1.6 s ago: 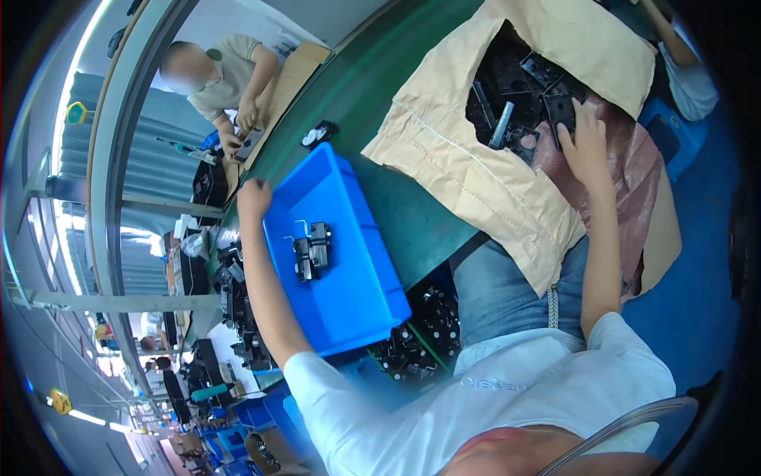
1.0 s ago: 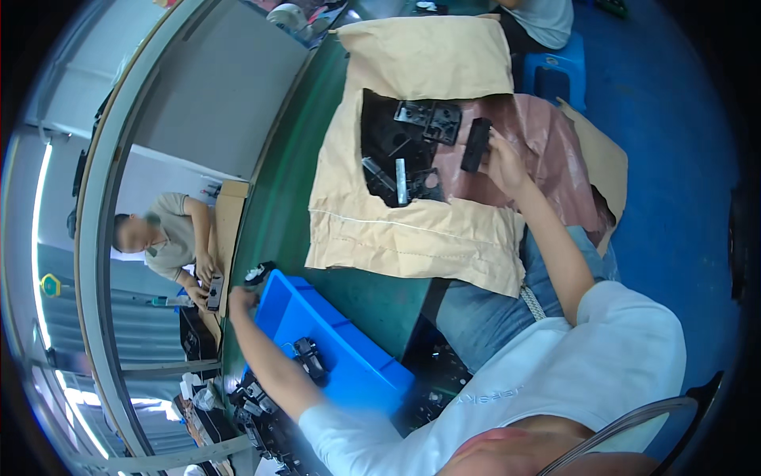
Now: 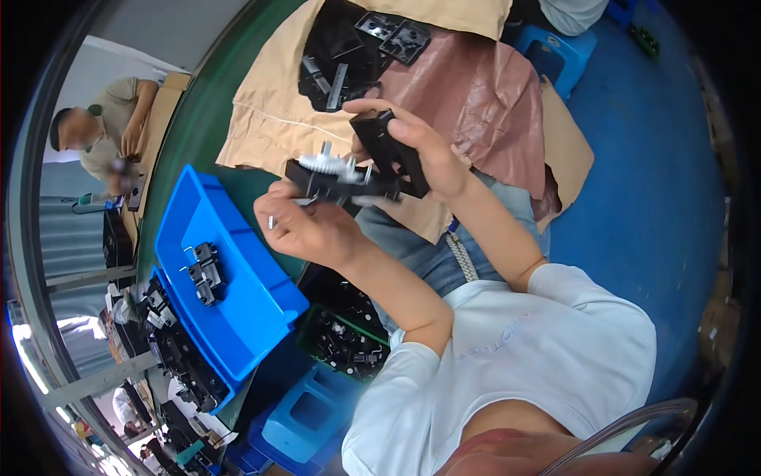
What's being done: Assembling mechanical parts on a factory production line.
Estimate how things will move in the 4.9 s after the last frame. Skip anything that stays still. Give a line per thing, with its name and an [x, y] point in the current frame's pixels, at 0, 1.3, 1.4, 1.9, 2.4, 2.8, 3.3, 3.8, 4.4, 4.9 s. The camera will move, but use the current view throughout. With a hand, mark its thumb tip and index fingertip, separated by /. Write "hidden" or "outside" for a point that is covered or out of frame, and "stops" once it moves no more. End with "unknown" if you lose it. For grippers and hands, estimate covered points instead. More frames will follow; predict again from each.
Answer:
black gear mechanism with metal crank: [340, 182] [364, 186] [367, 188] [350, 194] [366, 162] [430, 131] [320, 217] [192, 219] [204, 223] [204, 223]
black plastic cover: [390, 150] [380, 165] [379, 168] [368, 189] [380, 160] [432, 132] [315, 228] [204, 210] hidden hidden
black gear mechanism with metal crank: hidden hidden hidden hidden [247, 50] [247, 50] [247, 50] [247, 50] [211, 104] [175, 54]
left hand: [259, 194]/[294, 198] [288, 155]/[324, 175] [291, 156]/[326, 177] [296, 158]/[328, 168] [353, 155]/[325, 139] [410, 175]/[388, 132] [334, 237]/[290, 228] [174, 217]/[166, 223] [219, 133]/[209, 135] [185, 81]/[182, 90]
right hand: [391, 123]/[347, 112] [371, 139]/[339, 136] [370, 141]/[337, 141] [353, 150]/[319, 154] [372, 123]/[354, 111] [444, 91]/[420, 84] [382, 131]/[343, 134] [387, 116]/[374, 125] [431, 78]/[424, 78] [416, 63]/[412, 35]

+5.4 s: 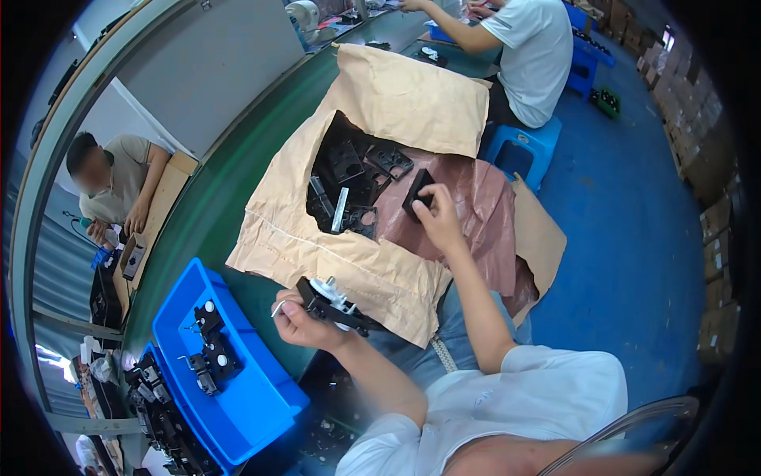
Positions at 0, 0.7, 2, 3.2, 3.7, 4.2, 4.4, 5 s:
black gear mechanism with metal crank: [333, 306] [333, 306] [355, 300] [367, 280] [364, 283] [364, 282] stops
black plastic cover: [419, 195] [422, 189] [367, 272] [376, 268] [375, 263] stops
left hand: [285, 301]/[303, 309] [275, 293]/[294, 295] [298, 275]/[314, 279] [310, 259]/[332, 269] [308, 261]/[329, 272] unknown
right hand: [413, 206]/[421, 194] [428, 207]/[432, 174] [377, 258]/[359, 227] [387, 246]/[358, 231] [383, 241]/[362, 225] [381, 244]/[359, 230] [381, 243]/[359, 229] [380, 245]/[361, 224]

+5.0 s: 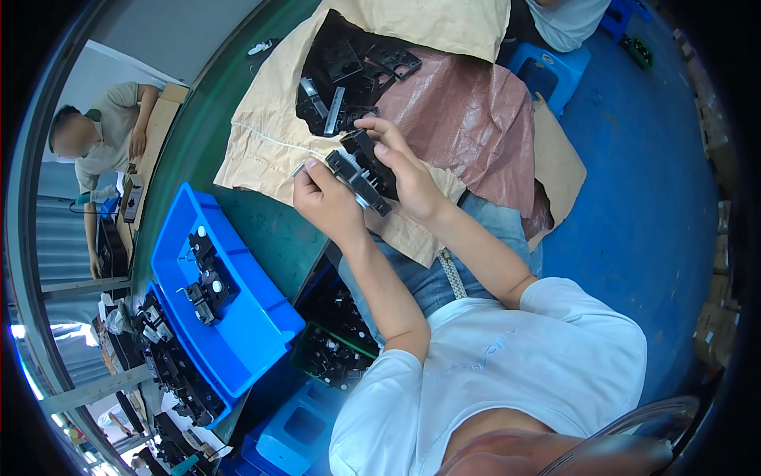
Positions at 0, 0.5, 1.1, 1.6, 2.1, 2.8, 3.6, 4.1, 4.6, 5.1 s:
black gear mechanism with metal crank: [357, 182] [364, 181] [322, 209] [294, 292] [178, 256] [176, 255] stops
black plastic cover: [372, 163] [377, 165] [337, 202] [304, 284] [181, 258] [177, 257] [170, 255] stops
black gear mechanism with metal crank: [263, 50] [263, 50] [263, 50] [263, 50] [263, 50] [203, 136] [310, 228] [335, 211] [319, 228] [315, 227]
black plastic cover: hidden hidden hidden [357, 124] [357, 124] [364, 126] [384, 129] [383, 125] [362, 150] [327, 195]
left hand: [307, 159]/[331, 171] [315, 157]/[335, 169] [362, 216]/[323, 194] [322, 296]/[290, 292] [161, 237]/[147, 235] [197, 161]/[193, 163] [246, 243]/[254, 232] [281, 201]/[293, 204] [257, 223]/[275, 220] [253, 223]/[276, 221]
right hand: [378, 147]/[356, 125] [376, 149]/[354, 130] [358, 188]/[335, 161] [288, 235]/[276, 251] [338, 183]/[327, 180] [381, 120]/[394, 107] [395, 152]/[397, 115] [385, 143]/[399, 113] [378, 139]/[352, 119] [332, 185]/[311, 170]

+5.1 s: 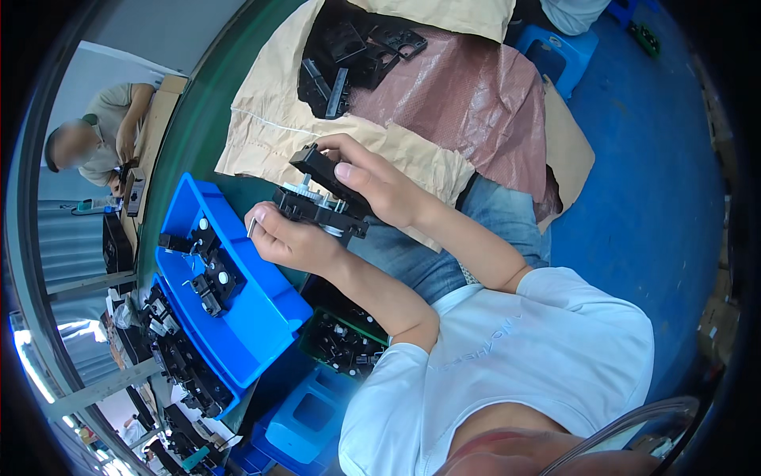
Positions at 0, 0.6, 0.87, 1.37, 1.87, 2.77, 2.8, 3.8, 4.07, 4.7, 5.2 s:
black gear mechanism with metal crank: [321, 212] [326, 207] [329, 205] [331, 202] [330, 200] [336, 192] [337, 191] [385, 148] [423, 147] [208, 266] [186, 206]
black plastic cover: [333, 178] [334, 175] [336, 174] [335, 171] [334, 171] [343, 171] [343, 171] [403, 147] [430, 146] [208, 259] [190, 203]
left hand: [255, 210]/[280, 207] [259, 201]/[283, 200] [263, 197]/[286, 198] [268, 190]/[288, 193] [268, 187]/[289, 189] [280, 175]/[303, 182] [281, 175]/[303, 182] [400, 174]/[377, 130] [410, 170]/[402, 132] [226, 271]/[208, 264] [159, 177]/[157, 180]
right hand: [338, 168]/[315, 153] [339, 160]/[316, 151] [340, 161]/[315, 152] [340, 156]/[317, 151] [338, 156]/[315, 153] [344, 158]/[323, 150] [344, 158]/[324, 151] [427, 94]/[389, 81] [455, 94]/[430, 119] [369, 145]/[338, 157] [386, 122]/[370, 131]

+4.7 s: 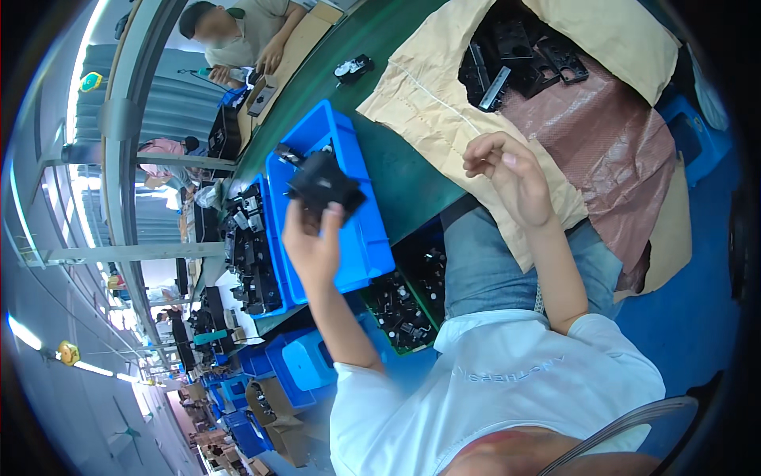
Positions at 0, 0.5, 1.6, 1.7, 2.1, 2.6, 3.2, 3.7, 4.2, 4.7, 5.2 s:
black gear mechanism with metal crank: [323, 190] [321, 131] stops
black plastic cover: [325, 184] [325, 130] stops
black gear mechanism with metal crank: [353, 68] [353, 68] [287, 31] [279, 19] [365, 139] [457, 181] [465, 179] [467, 177] [470, 177] [447, 170] [269, 190]
black plastic cover: hidden hidden [525, 76] [529, 71] [537, 104] [507, 144] [487, 158] [489, 158] [487, 163] [455, 166] [272, 187]
left hand: [338, 202]/[322, 188] [296, 92]/[292, 93] [263, 47]/[257, 53] [246, 37]/[245, 40] [295, 130]/[314, 102] [406, 153]/[424, 155] [415, 145]/[434, 158] [417, 143]/[438, 158] [425, 140]/[446, 152] [458, 179]/[443, 155] [276, 191]/[251, 187]
right hand: [512, 153]/[480, 149] [532, 137]/[515, 138] [514, 83]/[517, 90] [511, 81]/[516, 84] [549, 125]/[550, 80] [535, 144]/[514, 117] [500, 179]/[482, 130] [507, 157]/[480, 127] [505, 167]/[476, 136] [482, 177]/[463, 144] [462, 192]/[439, 179]

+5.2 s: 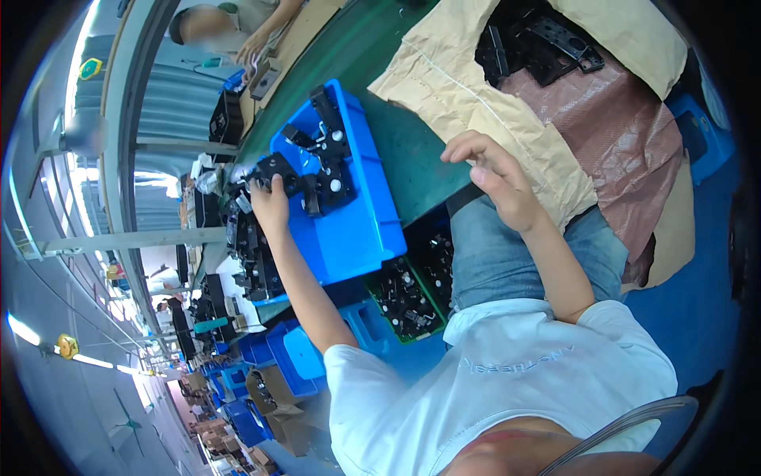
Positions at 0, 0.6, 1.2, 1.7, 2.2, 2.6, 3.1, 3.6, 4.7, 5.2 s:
black gear mechanism with metal crank: [275, 175] [305, 180] stops
black plastic cover: [277, 171] [302, 179] stops
black gear mechanism with metal crank: outside outside outside [358, 32] outside [462, 135] [471, 164] [467, 166] [482, 161] [487, 154]
black plastic cover: hidden hidden hidden hidden [501, 42] [583, 103] [549, 122] [535, 118] [509, 145] [508, 152]
left hand: [281, 176]/[255, 173] [311, 145]/[291, 120] [305, 121]/[298, 111] [342, 68]/[336, 68] outside [391, 109]/[412, 109] [414, 129]/[435, 134] [404, 132]/[423, 136] [426, 124]/[447, 133] [447, 116]/[464, 124]
right hand: [479, 173]/[455, 159] [501, 141]/[488, 140] [505, 129]/[495, 130] [534, 95]/[531, 93] [520, 46]/[523, 35] [600, 93]/[570, 78] [563, 119]/[526, 103] [541, 147]/[547, 95] [521, 172]/[501, 99] [524, 147]/[489, 106]

